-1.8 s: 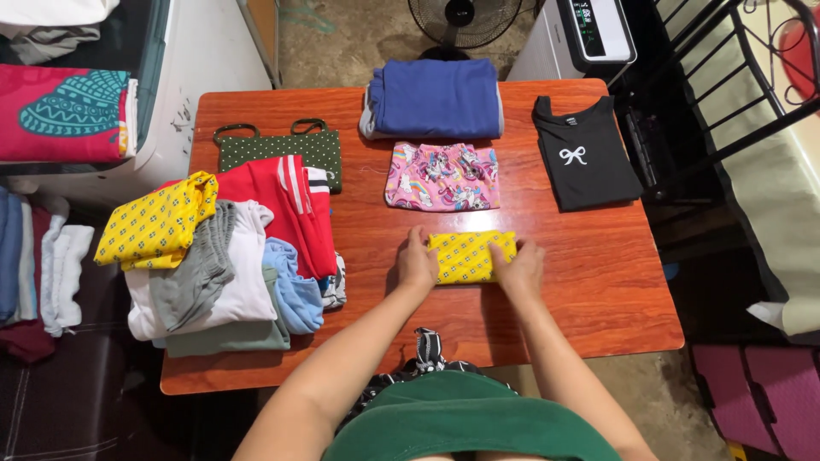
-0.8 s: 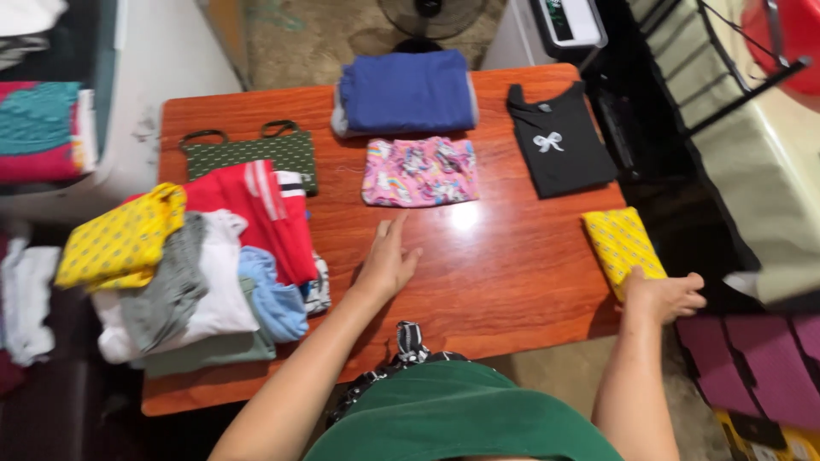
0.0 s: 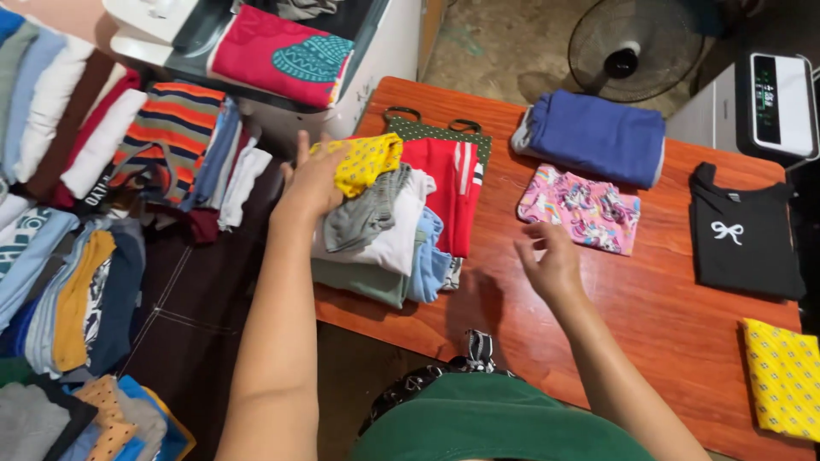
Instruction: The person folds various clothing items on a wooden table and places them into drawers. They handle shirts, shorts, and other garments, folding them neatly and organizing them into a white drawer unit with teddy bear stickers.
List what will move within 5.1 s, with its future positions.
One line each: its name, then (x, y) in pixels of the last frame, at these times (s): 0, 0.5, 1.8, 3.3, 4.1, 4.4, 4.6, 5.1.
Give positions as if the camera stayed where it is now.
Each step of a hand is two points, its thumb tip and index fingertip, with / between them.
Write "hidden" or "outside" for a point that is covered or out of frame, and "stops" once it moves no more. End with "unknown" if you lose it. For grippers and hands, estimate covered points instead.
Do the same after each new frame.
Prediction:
yellow patterned shorts: (360, 161) (489, 132) (788, 387) (791, 376) stops
gray shorts: (365, 214) (365, 214) (365, 214) (385, 193) (574, 204) stops
white shirt with navy label: (395, 234) (395, 234) (395, 234) (395, 234) (395, 234) (395, 234) (366, 213) (387, 146)
left hand: (330, 190)/(343, 148) (453, 173)/(448, 165) (572, 296)/(572, 272) (383, 167)/(376, 167) (417, 219)/(415, 187) (325, 231)/(304, 206) (317, 228)/(289, 224) (399, 192)/(391, 170)
right hand: (519, 242)/(529, 232) (452, 261)/(495, 185) (818, 414)/outside (449, 222)/(442, 209) (559, 234)/(572, 201) (539, 222)/(560, 192) (483, 221)/(486, 203) (464, 207)/(437, 200)

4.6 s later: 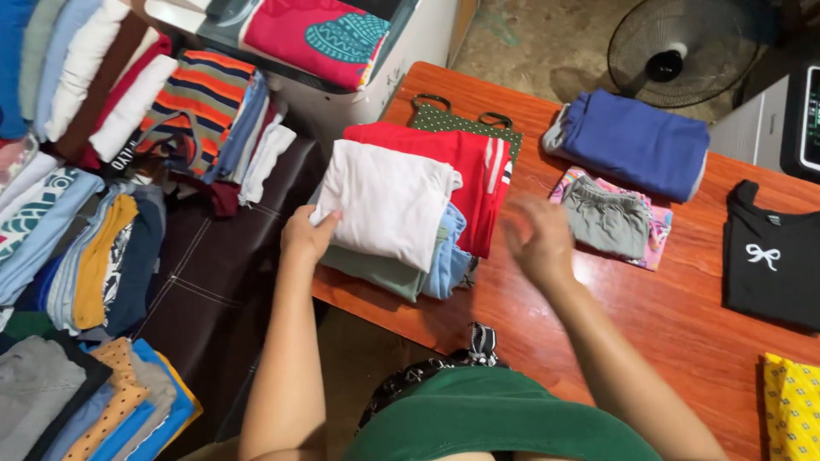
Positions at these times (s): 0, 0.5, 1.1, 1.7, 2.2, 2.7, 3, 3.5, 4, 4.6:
white shirt with navy label: (388, 202) (421, 139) (558, 235) (614, 224) (648, 123) (639, 130) stops
sage green top: (378, 271) (378, 271) (378, 271) (378, 271) (378, 271) (378, 271) (378, 271) (380, 232) (375, 237) (477, 180)
left hand: (337, 213)/(309, 206) (428, 187)/(423, 164) (507, 204)/(477, 154) (598, 220)/(597, 176) (610, 134)/(604, 109) (576, 161)/(574, 134) (534, 173)/(525, 122) (349, 240)/(313, 215) (341, 251)/(333, 246) (530, 237)/(543, 221)
right hand: (508, 222)/(514, 205) (493, 209)/(465, 198) (583, 224)/(567, 207) (658, 230)/(656, 214) (700, 138)/(711, 119) (676, 161)/(683, 142) (618, 171)/(625, 154) (429, 259)/(425, 248) (418, 279)/(415, 259) (547, 174)/(514, 179)

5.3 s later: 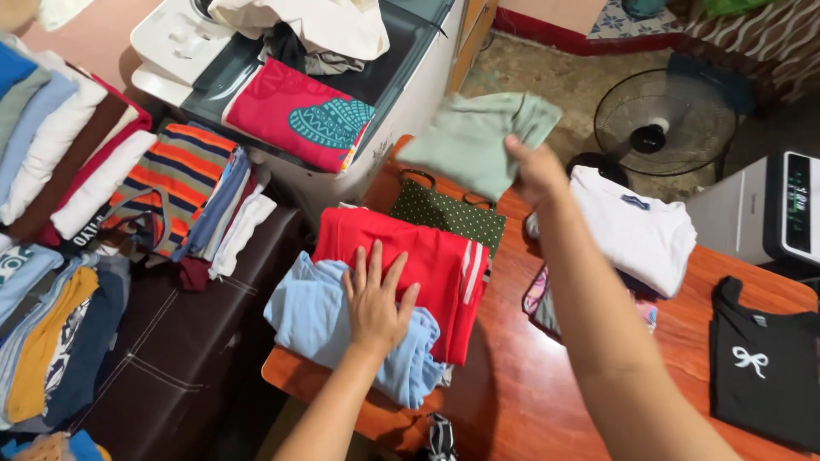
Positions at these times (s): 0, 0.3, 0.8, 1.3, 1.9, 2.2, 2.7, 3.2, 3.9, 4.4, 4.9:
sage green top: (479, 138) (453, 214) (456, 186) stops
light blue ruffled garment: (336, 327) (336, 327) (336, 327) (336, 327) (341, 335) (320, 345) (479, 364) (532, 364) (580, 396) (556, 413) (553, 409)
left hand: (415, 287)/(402, 253) (414, 282)/(402, 249) (414, 281)/(403, 246) (373, 274)/(364, 248) (329, 351)/(330, 345) (316, 352)/(303, 327) (473, 413)/(472, 413) (442, 375)/(441, 353) (510, 376)/(516, 347) (496, 389)/(498, 374) (498, 407)/(492, 369)
right hand: (510, 144)/(503, 138) (478, 223)/(472, 222) (476, 211)/(487, 200) (480, 198)/(504, 181) (384, 341)/(391, 308) (388, 341)/(400, 307) (557, 337)/(568, 296) (586, 359)/(571, 333) (691, 420)/(645, 391) (611, 423)/(600, 412) (600, 419)/(594, 401)

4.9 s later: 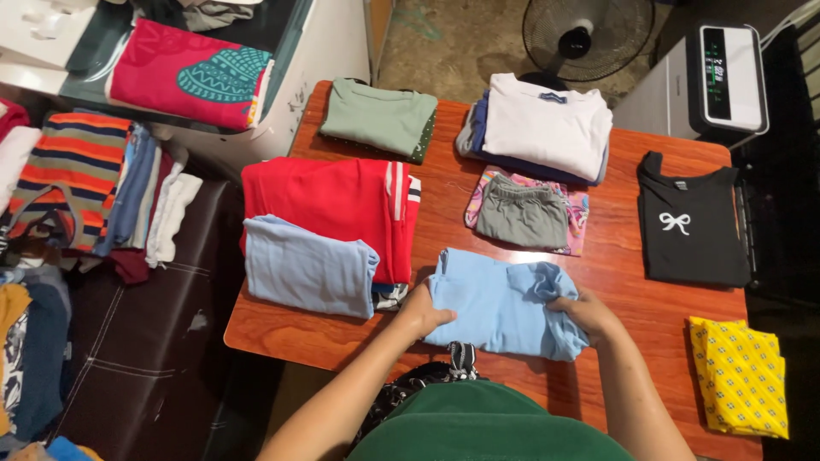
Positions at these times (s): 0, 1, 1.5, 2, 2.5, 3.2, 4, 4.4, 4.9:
yellow patterned garment: (700, 365) hidden hidden hidden hidden hidden (699, 345) (682, 312) (720, 278)
yellow patterned shorts: (744, 378) (744, 378) (744, 378) (744, 378) (744, 378) (744, 378) (738, 361) (725, 318) (761, 283)
light blue ruffled garment: (505, 305) (431, 39) (382, 118) (373, 118) stops
light blue scoop-neck shirt: (310, 266) (310, 266) (310, 266) (295, 272) (384, 260) (642, 352) stops
left hand: (454, 315)/(445, 284) (289, 238)/(267, 218) (282, 293)/(241, 277) (250, 291)/(253, 262) (430, 346)/(440, 329) (499, 338)/(510, 312) (540, 364)/(574, 344) (554, 389)/(590, 374) (557, 387)/(594, 374)
right hand: (549, 304)/(544, 291) (453, 18)/outside (433, 131)/(447, 125) (410, 203)/(406, 198) (448, 254)/(437, 251) (689, 339)/(676, 319) (718, 375)/(751, 366) (694, 353)/(719, 323) (758, 330)/(787, 295)

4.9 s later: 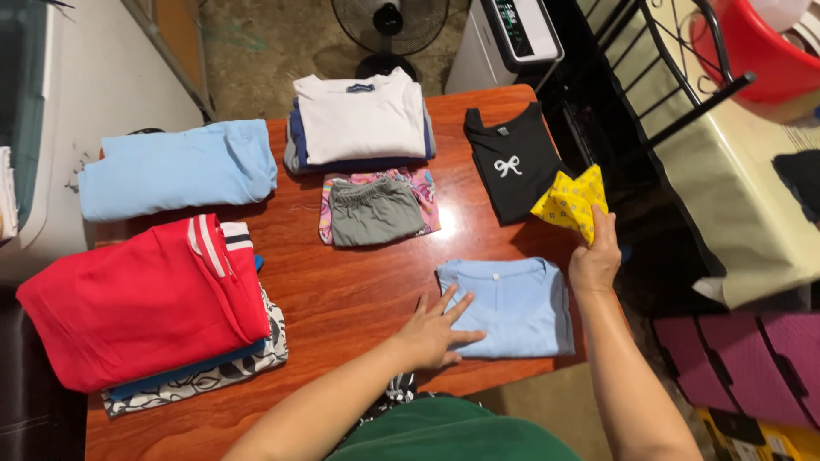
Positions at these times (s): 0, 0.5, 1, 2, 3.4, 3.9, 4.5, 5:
yellow patterned garment: (548, 209) (490, 168) (487, 144) (482, 152) stops
yellow patterned shorts: (577, 201) (522, 161) (517, 133) (516, 145) stops
light blue scoop-neck shirt: (506, 307) (506, 307) (506, 307) (532, 284) (539, 325) stops
red garment with white stripes: (145, 302) (145, 302) (145, 302) (145, 302) (137, 311) (121, 315) (262, 320) (589, 259)
left hand: (455, 365)/(482, 337) (456, 362)/(482, 334) (501, 340)/(520, 314) (337, 335)/(341, 288) (142, 348)/(167, 337) (132, 312)/(143, 298) (269, 365)/(274, 328) (369, 359)/(371, 321)
right hand: (590, 240)/(597, 204) (507, 185)/(542, 167) (505, 160)/(530, 143) (515, 259)/(549, 245) (235, 322)/(263, 283) (224, 293)/(237, 314) (343, 274)/(333, 271) (653, 222)/(641, 196)

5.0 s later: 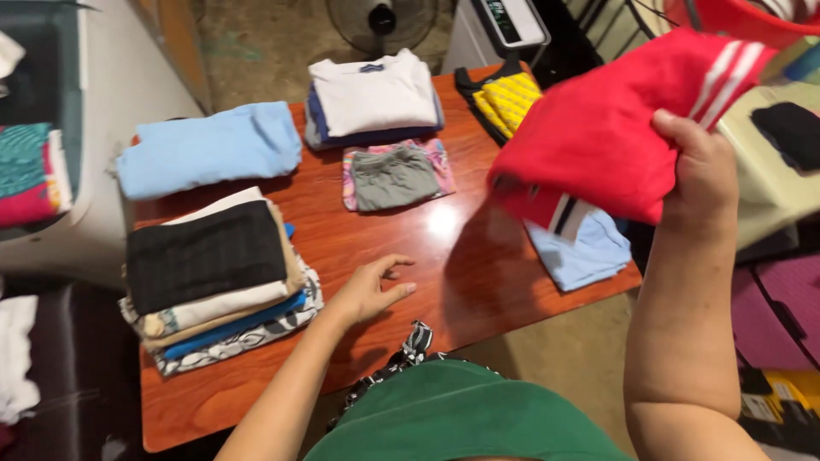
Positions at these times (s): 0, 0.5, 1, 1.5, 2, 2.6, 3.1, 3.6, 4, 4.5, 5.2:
red garment with white stripes: (615, 134) (575, 217) stops
black ribbed garment: (205, 256) (205, 256) (205, 256) (205, 256) (205, 256) (228, 270) (436, 168) (541, 27) (514, 95) (506, 102) (506, 102)
cream printed shirt: (218, 307) (218, 307) (218, 307) (218, 307) (218, 307) (218, 307) (218, 307) (218, 307) (218, 307) (218, 307) (239, 257)
left hand: (413, 289)/(410, 261) (413, 297)/(409, 271) (395, 292)/(391, 268) (284, 273)/(279, 251) (187, 299)/(145, 290) (257, 274)/(259, 245) (344, 255)/(326, 213) (380, 238)/(375, 210) (324, 248)/(316, 222) (265, 305)/(253, 254) (311, 294)/(297, 271)
right hand: (660, 120)/(647, 103) (605, 263)/(616, 252) (591, 233)/(633, 211) (534, 244)/(564, 216) (336, 259)/(336, 241) (292, 227)/(268, 253) (461, 144)/(454, 143) (574, 48)/(568, 38) (541, 112)/(558, 115) (406, 188)/(409, 170) (283, 242)/(280, 247)

